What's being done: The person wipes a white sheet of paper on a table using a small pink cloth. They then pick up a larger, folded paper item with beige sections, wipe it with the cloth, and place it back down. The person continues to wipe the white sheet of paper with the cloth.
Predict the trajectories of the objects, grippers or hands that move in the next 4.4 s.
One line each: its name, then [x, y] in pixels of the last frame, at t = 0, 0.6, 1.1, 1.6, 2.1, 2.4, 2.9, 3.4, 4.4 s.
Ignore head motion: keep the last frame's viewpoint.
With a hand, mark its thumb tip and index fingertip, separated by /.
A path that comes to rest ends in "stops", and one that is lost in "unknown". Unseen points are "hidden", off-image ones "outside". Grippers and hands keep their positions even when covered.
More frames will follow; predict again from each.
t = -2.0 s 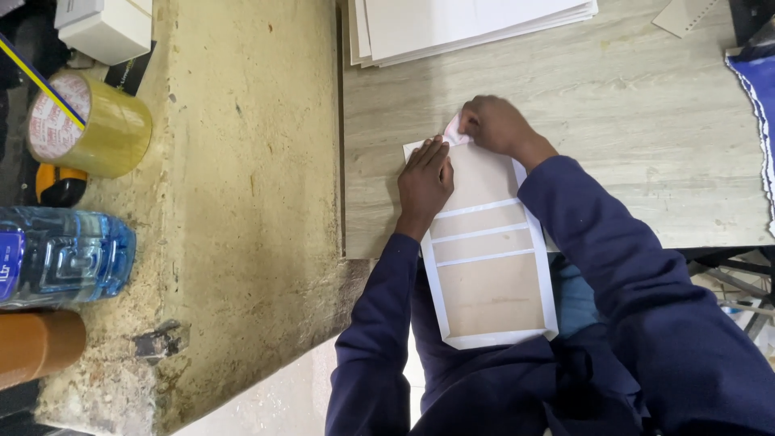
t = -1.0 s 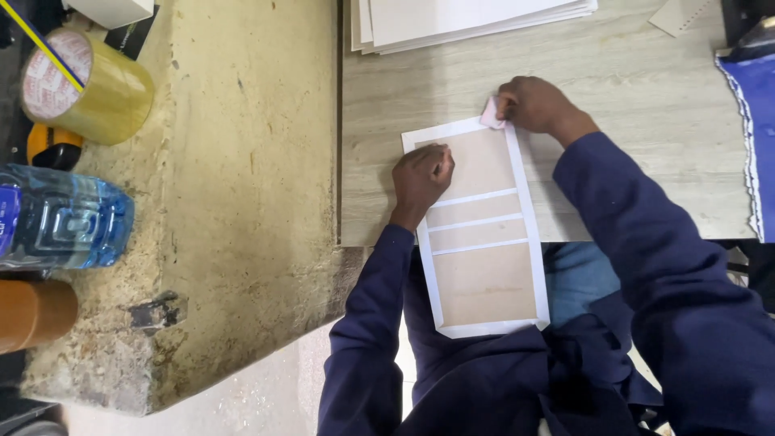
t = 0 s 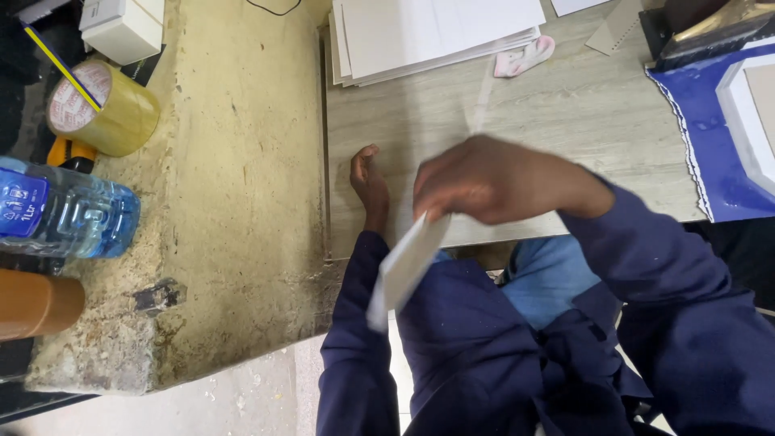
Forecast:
white paper-covered board with beige panels: [418, 248] [461, 219] [462, 218] [452, 229] [454, 229] [456, 227] [457, 228] stops
left hand: [369, 152]/[374, 149] [384, 150]/[392, 146] [386, 143]/[387, 137] [383, 150]/[384, 145] [385, 150]/[387, 145] [385, 155]/[391, 154] [383, 151]/[385, 160] [383, 150]/[383, 170] [390, 160]/[390, 154]
right hand: [429, 218]/[425, 217] [499, 151]/[496, 139] [493, 111]/[490, 104] [487, 120]/[482, 121] [487, 125]/[486, 132] [484, 123]/[482, 128] [489, 125]/[485, 129] [490, 124]/[487, 128] [479, 125]/[473, 130]

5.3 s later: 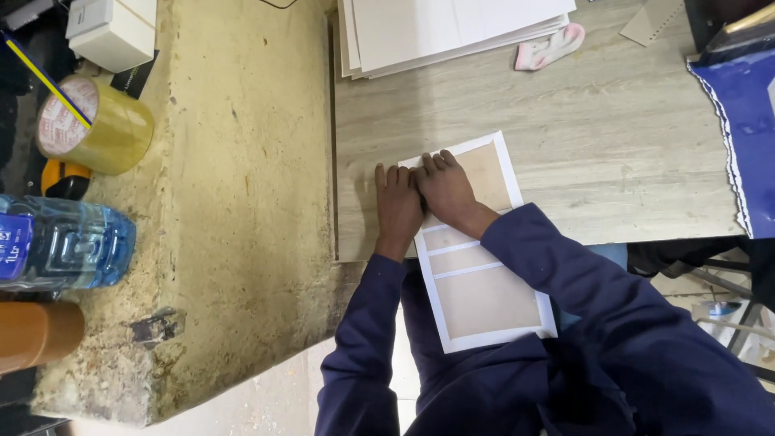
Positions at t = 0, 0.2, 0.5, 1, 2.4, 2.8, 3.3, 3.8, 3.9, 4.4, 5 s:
white paper-covered board with beige panels: [475, 242] [475, 242] [474, 241] [477, 245] [475, 239] [474, 241] [475, 239] [478, 242] [479, 240] [465, 204] [486, 162]
small pink and white cloth: [549, 50] [549, 50] [549, 50] [549, 50] [428, 132] [458, 126] [452, 137] [566, 126] [568, 127] [569, 132] [643, 113]
left hand: [418, 189]/[415, 180] [427, 178]/[420, 161] [423, 180]/[422, 162] [433, 176]/[429, 158] [431, 174]/[434, 163] [437, 175]/[438, 169] [436, 184]/[440, 182] [399, 260]/[410, 274] [416, 259]/[423, 266] [434, 190]/[427, 158] [467, 197]/[455, 162]
right hand: [420, 178]/[421, 171] [427, 180]/[423, 172] [430, 178]/[444, 139] [431, 178]/[459, 146] [447, 146]/[434, 149] [458, 140]/[459, 136] [456, 151]/[461, 147] [550, 137]/[561, 135] [544, 149]/[560, 136] [547, 155]/[557, 138] [613, 117]/[621, 115]

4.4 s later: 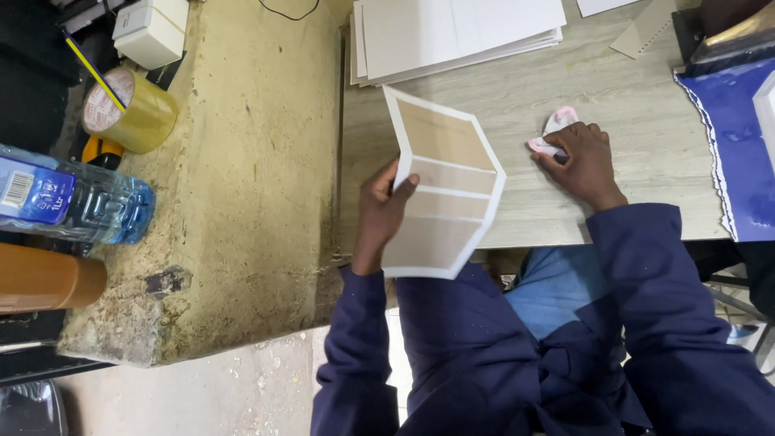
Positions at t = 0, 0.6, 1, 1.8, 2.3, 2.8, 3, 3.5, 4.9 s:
white paper-covered board with beige panels: [446, 190] [475, 159] [462, 154] [456, 159] [455, 159] [458, 157] [457, 159] [456, 162] [456, 155]
small pink and white cloth: [553, 132] [616, 113] [485, 164] [473, 127] [472, 126] [457, 167] [464, 170] [454, 123] [438, 106]
left hand: [419, 177]/[414, 148] [458, 192]/[448, 159] [423, 171]/[402, 152] [423, 178]/[402, 161] [420, 177]/[402, 160] [401, 175]/[388, 159] [402, 176]/[383, 157] [400, 175]/[382, 158] [389, 178]/[386, 160]
right hand: [536, 156]/[547, 140] [594, 118]/[602, 116] [493, 202]/[488, 195] [467, 158]/[471, 161] [474, 155]/[475, 158] [459, 199]/[463, 198] [466, 201]/[467, 200] [444, 153]/[450, 153] [422, 133]/[425, 137]

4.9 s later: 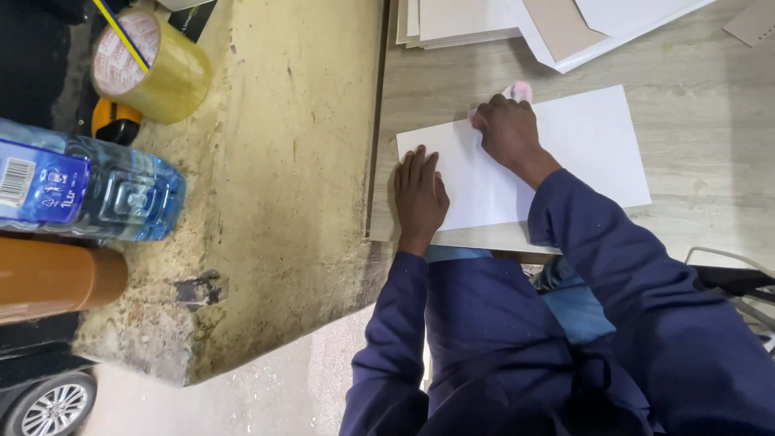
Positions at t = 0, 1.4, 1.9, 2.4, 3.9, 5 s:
small pink and white cloth: [509, 99] [678, 124] [555, 140] [624, 114] [553, 188] [667, 104]
right hand: [479, 125]/[481, 130] [626, 125]/[637, 132] [522, 150]/[532, 154] [580, 125]/[592, 131] [519, 203]/[525, 207] [607, 115]/[619, 122]

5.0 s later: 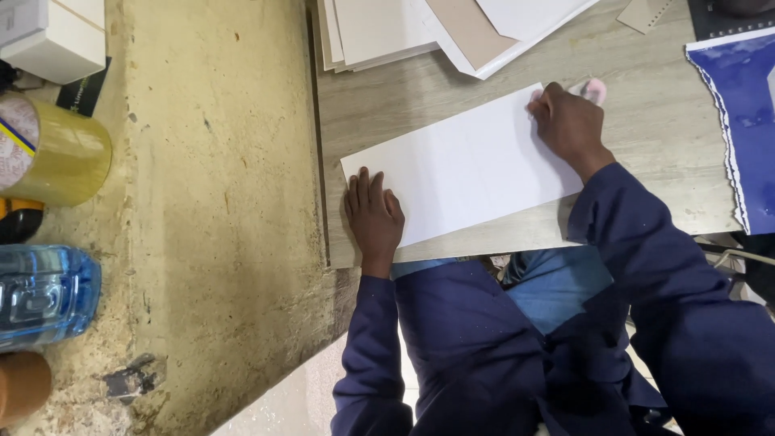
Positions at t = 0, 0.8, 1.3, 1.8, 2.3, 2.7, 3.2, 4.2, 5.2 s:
small pink and white cloth: [581, 93] [552, 139] [455, 177] [590, 145] [576, 68] [571, 108] [569, 105] [582, 119] [586, 102]
right hand: [531, 110]/[544, 115] [518, 153]/[531, 157] [435, 205]/[439, 202] [566, 172]/[571, 172] [550, 100]/[552, 103] [549, 139]/[549, 140] [554, 143]/[550, 142] [533, 136]/[548, 140] [534, 116]/[546, 121]

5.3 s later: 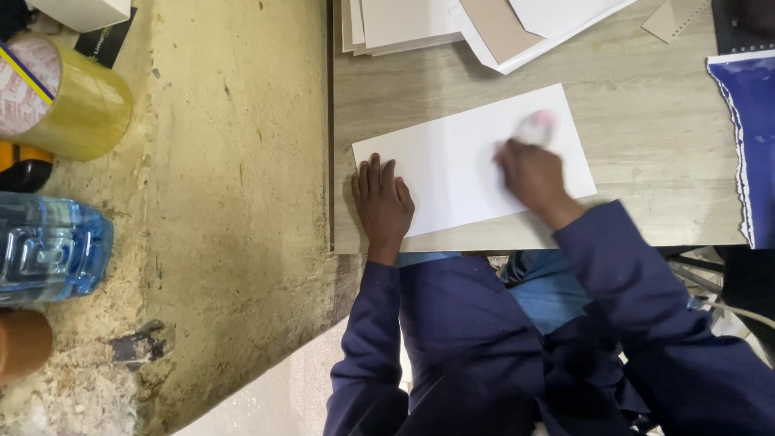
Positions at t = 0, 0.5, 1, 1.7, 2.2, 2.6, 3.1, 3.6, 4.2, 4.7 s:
small pink and white cloth: [530, 131] [499, 123] [575, 172] [544, 178] [486, 122] [391, 199] [413, 228] [437, 138] [471, 207] [453, 148]
left hand: [399, 181]/[392, 164] [394, 190]/[390, 173] [392, 187]/[392, 168] [393, 189]/[391, 171] [382, 193]/[393, 174] [371, 187]/[378, 171] [386, 185]/[379, 171] stops
right hand: [499, 159]/[508, 163] [494, 135]/[497, 124] [575, 170]/[574, 168] [549, 179]/[547, 178] [481, 131]/[486, 129] [394, 203]/[395, 192] [416, 230]/[423, 228] [441, 144]/[443, 144] [475, 210]/[474, 208] [456, 152]/[457, 150]

